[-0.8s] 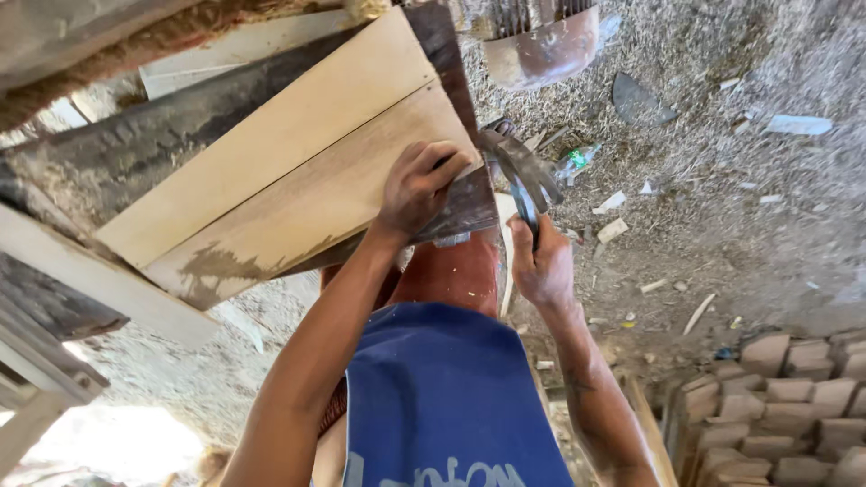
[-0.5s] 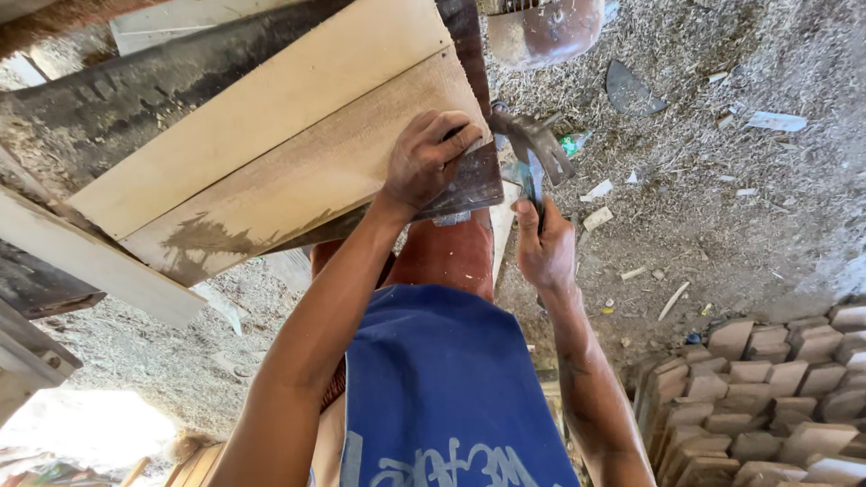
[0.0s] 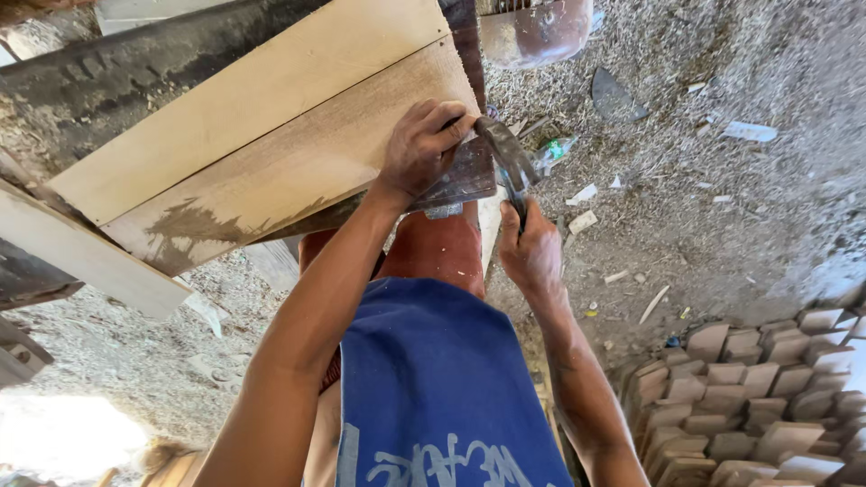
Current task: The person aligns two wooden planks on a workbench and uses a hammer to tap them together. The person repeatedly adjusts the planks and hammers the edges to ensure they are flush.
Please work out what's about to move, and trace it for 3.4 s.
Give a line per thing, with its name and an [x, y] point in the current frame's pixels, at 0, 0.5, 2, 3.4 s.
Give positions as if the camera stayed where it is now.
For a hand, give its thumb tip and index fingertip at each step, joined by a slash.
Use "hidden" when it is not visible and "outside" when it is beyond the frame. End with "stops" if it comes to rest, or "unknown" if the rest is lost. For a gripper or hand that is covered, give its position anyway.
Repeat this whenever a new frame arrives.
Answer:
metal claw hammer: [513, 173] [528, 175] [541, 164] [520, 166]
right hand: [509, 206]/[512, 214] [518, 204]/[520, 209] [533, 201]/[536, 214] [516, 190]/[520, 194]

